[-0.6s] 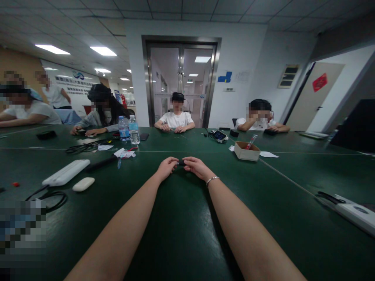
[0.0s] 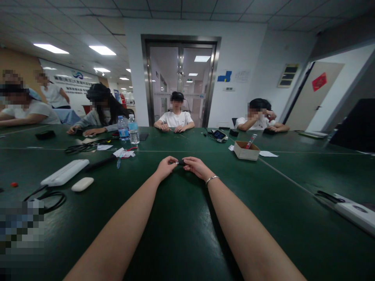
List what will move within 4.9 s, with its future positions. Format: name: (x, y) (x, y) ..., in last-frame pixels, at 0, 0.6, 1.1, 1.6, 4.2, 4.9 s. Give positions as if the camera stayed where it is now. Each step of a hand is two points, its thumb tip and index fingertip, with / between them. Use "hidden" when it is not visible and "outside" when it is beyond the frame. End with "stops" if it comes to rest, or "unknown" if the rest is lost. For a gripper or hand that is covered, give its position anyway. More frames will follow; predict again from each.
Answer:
left hand: (177, 164)/(177, 162) (178, 165)/(177, 163) (177, 161)/(177, 160) (176, 162)/(178, 161) (184, 157)/(186, 160) (174, 158)/(177, 161)

